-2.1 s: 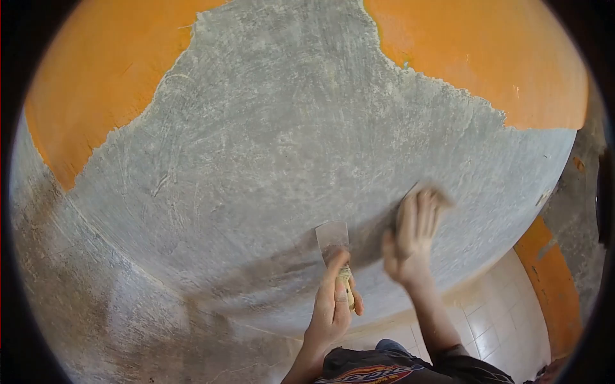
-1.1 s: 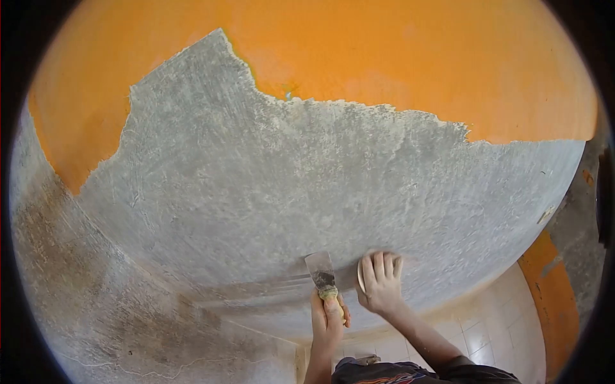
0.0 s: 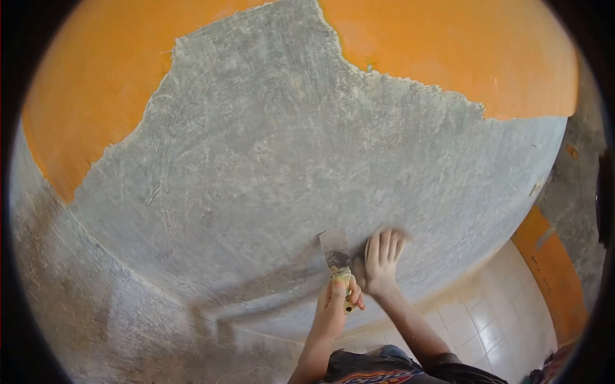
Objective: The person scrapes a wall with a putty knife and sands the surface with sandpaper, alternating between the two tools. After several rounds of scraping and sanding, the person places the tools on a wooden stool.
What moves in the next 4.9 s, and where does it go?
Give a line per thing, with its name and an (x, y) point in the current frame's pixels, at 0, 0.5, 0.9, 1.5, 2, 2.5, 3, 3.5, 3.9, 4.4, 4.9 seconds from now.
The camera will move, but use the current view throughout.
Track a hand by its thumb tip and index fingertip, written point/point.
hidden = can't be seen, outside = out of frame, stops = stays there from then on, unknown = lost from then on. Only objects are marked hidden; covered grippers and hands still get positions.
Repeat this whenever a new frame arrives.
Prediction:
metal putty knife with yellow-green handle: (339, 266) (333, 268) (336, 268) (390, 247) (426, 232) (397, 244) (323, 255) (312, 259) (325, 260) (334, 257) (367, 255)
folded sheet of sandpaper: (386, 243) (376, 255) (387, 259) (429, 240) (452, 222) (439, 211) (406, 226) (391, 219) (420, 168) (430, 180) (463, 159)
left hand: (336, 280)/(355, 287) (325, 280)/(346, 293) (327, 281)/(348, 292) (383, 260)/(401, 271) (418, 245)/(438, 252) (418, 252)/(407, 250) (346, 265)/(344, 268) (329, 271)/(328, 275) (341, 273)/(342, 276) (344, 280)/(327, 251) (377, 269)/(339, 247)
right hand: (359, 255)/(373, 230) (355, 268)/(364, 244) (362, 272)/(374, 250) (408, 250)/(417, 229) (432, 238)/(439, 217) (422, 229)/(428, 203) (383, 245)/(394, 214) (358, 237)/(375, 210) (377, 200)/(401, 161) (388, 208)/(411, 173) (419, 194)/(439, 165)

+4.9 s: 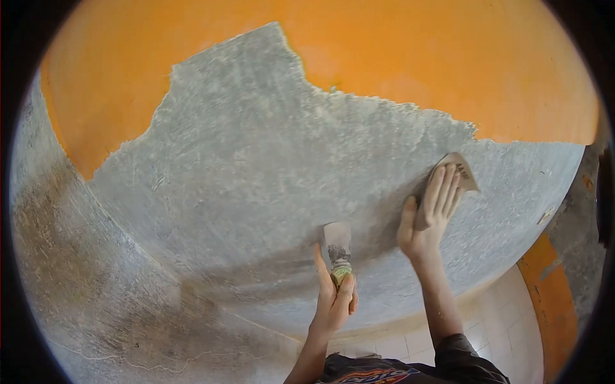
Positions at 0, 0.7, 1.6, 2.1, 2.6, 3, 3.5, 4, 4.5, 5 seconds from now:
metal putty knife with yellow-green handle: (340, 260) (380, 258) (376, 261) (334, 264) (306, 270) (298, 270) (297, 276) (295, 280) (286, 280) (283, 281)
folded sheet of sandpaper: (450, 180) (436, 230) (446, 188) (416, 194) (377, 211) (355, 260) (347, 267) (339, 273) (329, 267) (328, 262)
left hand: (346, 275)/(316, 249) (393, 270)/(396, 272) (379, 272)/(382, 283) (336, 275)/(343, 284) (307, 282)/(314, 294) (298, 284)/(308, 294) (294, 290)/(306, 299) (289, 296)/(307, 291) (285, 297)/(298, 290) (281, 298)/(294, 293)
right hand: (400, 210)/(424, 183) (414, 241)/(425, 220) (412, 210)/(432, 183) (372, 224)/(399, 190) (337, 242)/(358, 210) (331, 270)/(343, 248) (328, 282)/(337, 262) (326, 279)/(331, 258) (311, 273)/(318, 255) (308, 273)/(316, 252)

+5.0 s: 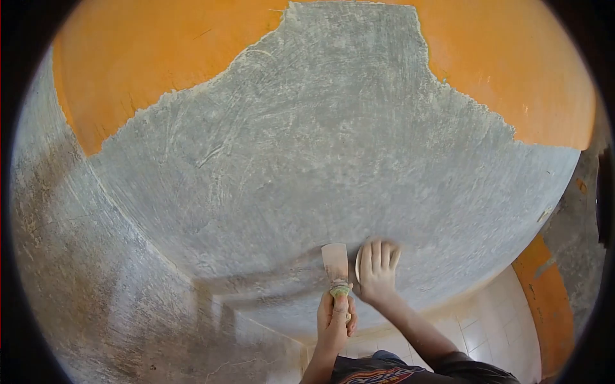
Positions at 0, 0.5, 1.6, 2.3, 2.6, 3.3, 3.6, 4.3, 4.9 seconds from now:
metal putty knife with yellow-green handle: (338, 277) (337, 276) (317, 282) (298, 280) (303, 279) (350, 271) (382, 264) (420, 258) (437, 258)
folded sheet of sandpaper: (379, 254) (399, 227) (367, 249) (404, 179) (377, 266) (459, 204) (427, 256) (497, 200) (508, 186)
left hand: (339, 296)/(349, 289) (340, 295)/(348, 289) (318, 299)/(328, 292) (299, 295)/(308, 285) (309, 291)/(321, 283) (361, 283)/(365, 277) (394, 275)/(395, 270) (432, 266)/(430, 261) (447, 266)/(445, 263)
right hand: (356, 267)/(366, 245) (365, 246)/(385, 217) (344, 268)/(349, 240) (366, 211)/(379, 181) (362, 275)/(364, 256) (420, 221)/(445, 197) (402, 265)/(416, 247) (470, 213)/(485, 196) (489, 201)/(502, 182)

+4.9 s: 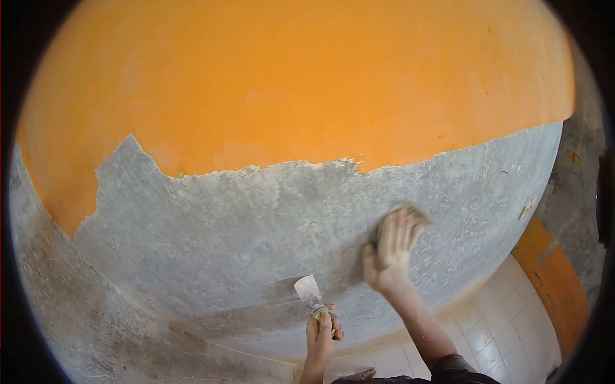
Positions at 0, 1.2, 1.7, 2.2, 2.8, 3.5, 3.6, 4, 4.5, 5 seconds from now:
metal putty knife with yellow-green handle: (316, 305) (312, 310) (298, 315) (268, 314) (271, 317) (254, 321) (251, 320) (255, 318) stops
folded sheet of sandpaper: (405, 220) (374, 281) (382, 268) (320, 275) (298, 281) (316, 292) (325, 261) (299, 310) (299, 299) (293, 293)
left hand: (324, 314)/(332, 309) (314, 318)/(324, 317) (300, 325)/(309, 322) (269, 322)/(280, 319) (273, 326)/(285, 323) (253, 330)/(268, 327) (250, 329)/(266, 325) (253, 328)/(270, 323) (251, 326)/(268, 323) (249, 323)/(269, 321)
right hand: (372, 245)/(393, 216) (349, 294)/(363, 272) (350, 281)/(370, 259) (296, 290)/(305, 266) (278, 297)/(280, 274) (295, 300)/(299, 278) (292, 276)/(311, 252) (287, 319)/(286, 302) (280, 308)/(289, 288) (275, 304)/(278, 284)

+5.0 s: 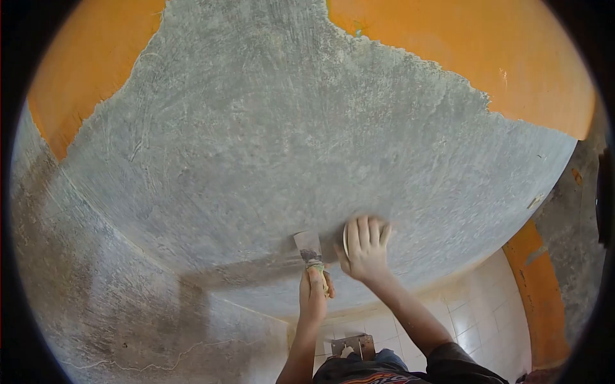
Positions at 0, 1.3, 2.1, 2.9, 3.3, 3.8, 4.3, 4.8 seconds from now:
metal putty knife with yellow-green handle: (313, 261) (336, 281) (362, 325) (365, 352) (357, 364) (343, 363) (339, 358) (341, 356)
folded sheet of sandpaper: (367, 231) (377, 261) (385, 314) (377, 342) (369, 358) (367, 356) (368, 355) (374, 353)
slatted wooden stool: (353, 348) (353, 348) (353, 348) (353, 348) (353, 348) (353, 348) (356, 347) (368, 347)
left hand: (309, 270)/(326, 267) (336, 289)/(341, 285) (367, 331)/(366, 328) (372, 356)/(371, 356) (358, 368)/(356, 368) (344, 367)/(341, 365) (342, 361)/(342, 360) (346, 358)/(344, 359)
right hand: (340, 246)/(351, 221) (358, 271)/(366, 260) (385, 319)/(383, 309) (378, 341)/(375, 338) (368, 356)/(369, 355) (371, 352)/(373, 352) (373, 352)/(375, 349) (379, 350)/(380, 349)

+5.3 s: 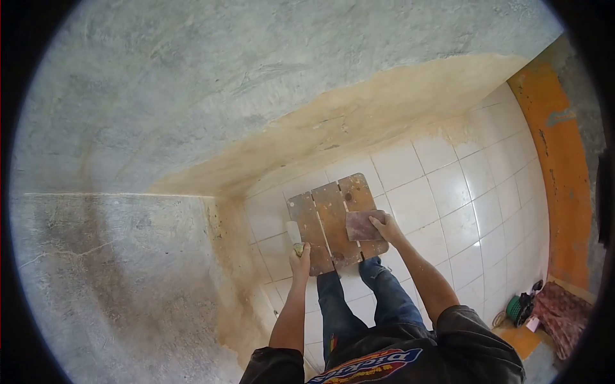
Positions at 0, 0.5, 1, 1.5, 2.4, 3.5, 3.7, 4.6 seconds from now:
metal putty knife with yellow-green handle: (297, 241) (313, 242) (319, 247) (318, 250) (346, 253) (449, 272) (411, 236) hidden
folded sheet of sandpaper: (365, 226) (379, 227) (381, 235) (383, 235) (394, 231) (476, 209) (516, 163) hidden
slatted wooden stool: (336, 224) (350, 225) (352, 231) (355, 232) (370, 225) stops
left hand: (307, 244)/(305, 246) (324, 245)/(324, 247) (328, 252)/(327, 253) (333, 256)/(330, 253) (358, 260)/(353, 263) (448, 317)/(446, 287) (419, 312)/(420, 255) unknown
right hand: (371, 219)/(375, 217) (385, 220)/(385, 217) (387, 229)/(388, 225) (389, 228)/(389, 224) (391, 226)/(387, 223) (476, 211)/(471, 201) (509, 177)/(512, 152) unknown

